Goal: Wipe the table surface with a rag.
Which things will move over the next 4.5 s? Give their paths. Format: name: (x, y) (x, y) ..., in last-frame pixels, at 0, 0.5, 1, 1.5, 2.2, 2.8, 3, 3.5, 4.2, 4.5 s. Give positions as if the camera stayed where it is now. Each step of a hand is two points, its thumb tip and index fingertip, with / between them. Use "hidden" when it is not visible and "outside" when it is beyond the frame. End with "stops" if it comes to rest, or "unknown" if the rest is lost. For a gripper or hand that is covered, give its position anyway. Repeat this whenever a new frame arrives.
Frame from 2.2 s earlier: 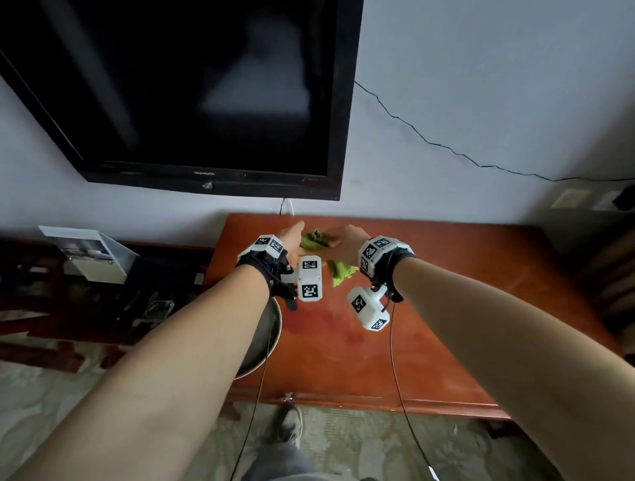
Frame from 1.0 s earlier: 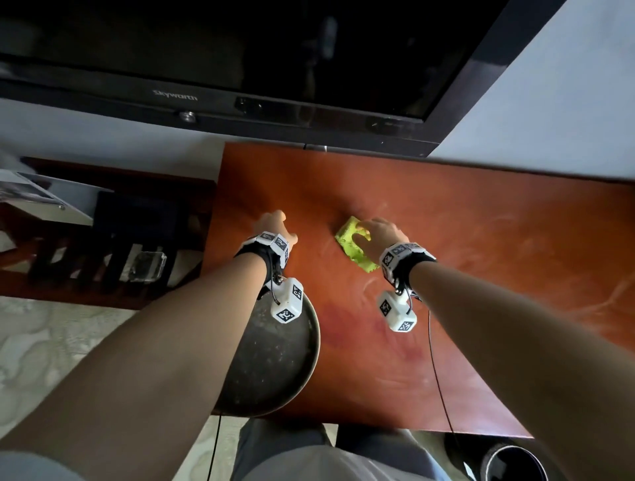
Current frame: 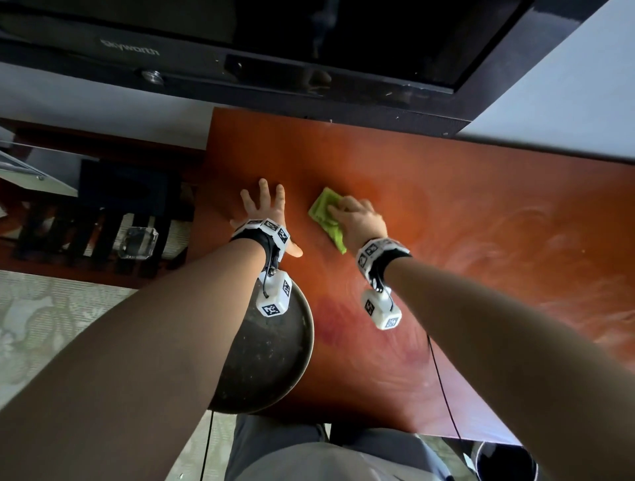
green rag: (328, 216) (385, 177) (421, 196) (333, 165) (316, 203) (324, 209) (294, 239) (347, 223) (410, 247) (345, 254)
left hand: (300, 257)/(280, 189) (295, 260)/(279, 188) (291, 256)/(276, 188) (295, 260)/(276, 188) (294, 260)/(276, 188) (294, 272)/(262, 205) (286, 264)/(259, 205) (276, 254)/(260, 204) (312, 293)/(293, 226) (313, 295)/(294, 225)
right hand: (347, 223)/(330, 207) (394, 187)/(387, 171) (423, 211)/(421, 198) (339, 166)/(341, 159) (321, 205)/(316, 197) (338, 213)/(323, 202) (290, 248)/(277, 241) (353, 223)/(346, 212) (415, 253)/(411, 239) (353, 254)/(346, 243)

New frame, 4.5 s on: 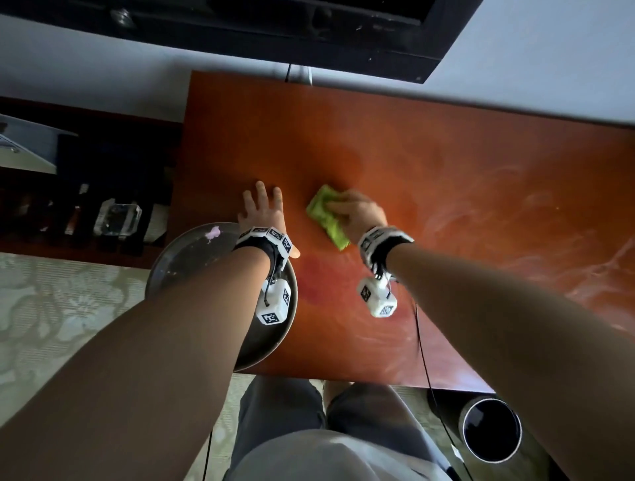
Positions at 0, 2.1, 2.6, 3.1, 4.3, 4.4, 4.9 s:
green rag: (327, 214) (328, 263) (352, 307) (319, 282) (439, 255) (419, 239) (440, 242)
right hand: (334, 214)/(327, 204) (337, 263)/(323, 256) (352, 315)/(342, 311) (327, 283)/(312, 276) (449, 267)/(445, 244) (429, 254)/(422, 232) (451, 256)/(443, 235)

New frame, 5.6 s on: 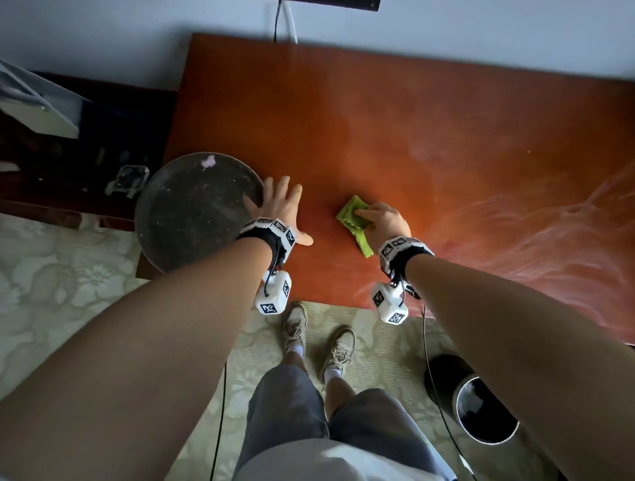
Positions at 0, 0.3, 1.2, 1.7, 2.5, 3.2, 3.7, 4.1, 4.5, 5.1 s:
green rag: (355, 221) (356, 222) (361, 232) (337, 280) (351, 276) (347, 286) (385, 281) (396, 247) (367, 251) (389, 249)
left hand: (311, 244)/(299, 188) (278, 286)/(276, 221) (269, 262)/(276, 219) (269, 260)/(276, 219) (311, 293)/(317, 227) (324, 289)/(329, 229) (326, 299)/(329, 230) (328, 300)/(330, 229) (326, 298)/(329, 229) (357, 261)/(354, 211)
right hand: (371, 226)/(353, 211) (373, 229)/(356, 214) (368, 238)/(360, 226) (340, 286)/(336, 271) (358, 285)/(351, 269) (351, 297)/(349, 279) (392, 294)/(391, 275) (398, 257)/(394, 242) (373, 261)/(366, 243) (402, 251)/(385, 239)

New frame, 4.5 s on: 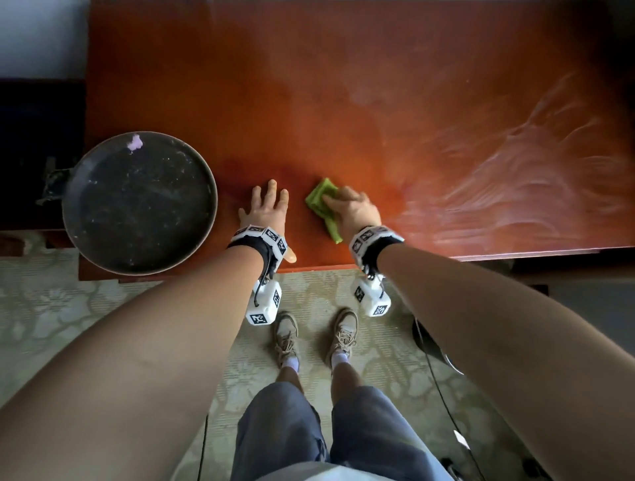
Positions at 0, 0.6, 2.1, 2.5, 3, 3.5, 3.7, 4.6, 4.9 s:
green rag: (324, 206) (347, 201) (344, 132) (380, 68) (358, 108) (347, 57) (309, 55) (304, 23) (413, 22)
left hand: (292, 262)/(282, 192) (316, 218)/(304, 167) (335, 160)/(313, 99) (332, 162)/(311, 100) (330, 136)/(310, 94) (325, 95)/(276, 42) (325, 94)/(274, 43) (306, 105)/(274, 52) (298, 108)/(273, 54)
right hand: (333, 215)/(323, 199) (360, 201)/(341, 192) (352, 132)/(340, 121) (392, 67)/(383, 58) (369, 103)/(353, 97) (353, 55)/(347, 46) (317, 55)/(308, 44) (312, 27)/(302, 13) (419, 28)/(414, 17)

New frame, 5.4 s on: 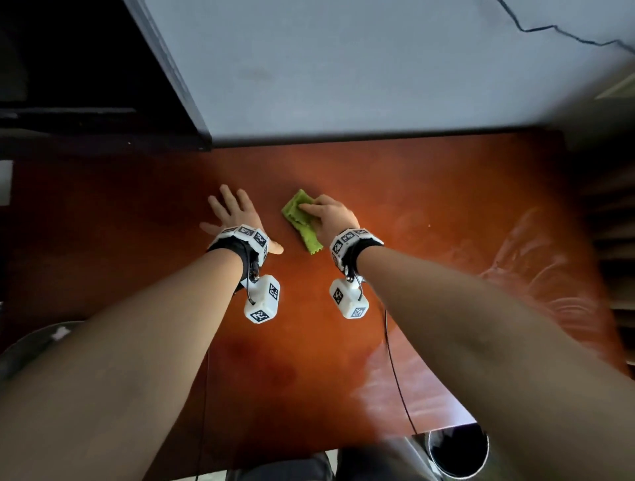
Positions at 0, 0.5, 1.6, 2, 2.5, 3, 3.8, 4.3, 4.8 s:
green rag: (302, 218) (426, 198) (354, 156) (384, 164) (408, 215) (448, 185) (476, 218) (425, 265) (404, 293)
left hand: (282, 252)/(238, 194) (338, 246)/(286, 196) (325, 246)/(283, 196) (324, 236)/(291, 192) (382, 269)/(354, 206) (383, 269)/(354, 205) (383, 270)/(354, 204) (382, 271)/(355, 208) (377, 304)/(352, 236)
right hand: (313, 215)/(299, 202) (435, 215)/(433, 189) (356, 160)/(357, 155) (383, 166)/(385, 163) (415, 214)/(406, 203) (448, 197)/(449, 176) (484, 228)/(475, 209) (435, 264)/(418, 253) (416, 290)/(394, 283)

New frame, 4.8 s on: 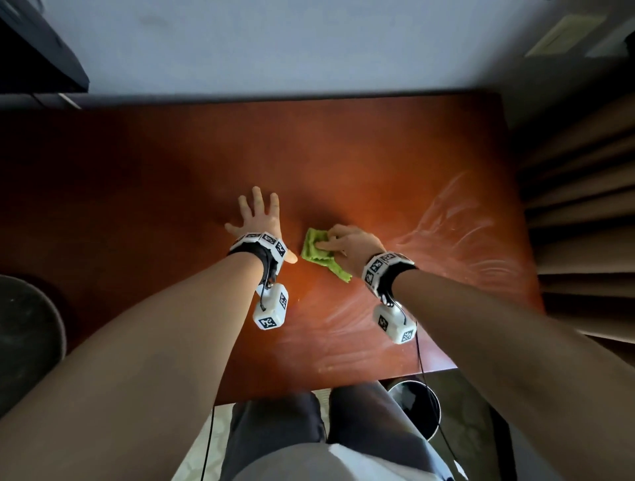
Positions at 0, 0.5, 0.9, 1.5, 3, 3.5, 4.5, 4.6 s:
green rag: (322, 252) (321, 224) (376, 243) (392, 222) (420, 137) (430, 137) (509, 203) (478, 192)
left hand: (296, 263)/(273, 196) (295, 263)/(273, 196) (337, 251)/(321, 188) (374, 238)/(364, 174) (399, 204)/(362, 147) (402, 204)/(364, 147) (435, 234)/(421, 176) (435, 233)/(421, 176)
right hand: (334, 249)/(314, 242) (333, 228)/(321, 214) (391, 250)/(373, 236) (406, 227)/(392, 211) (421, 143)/(419, 133) (427, 141)/(430, 134) (509, 214)/(510, 195) (485, 203)/(480, 185)

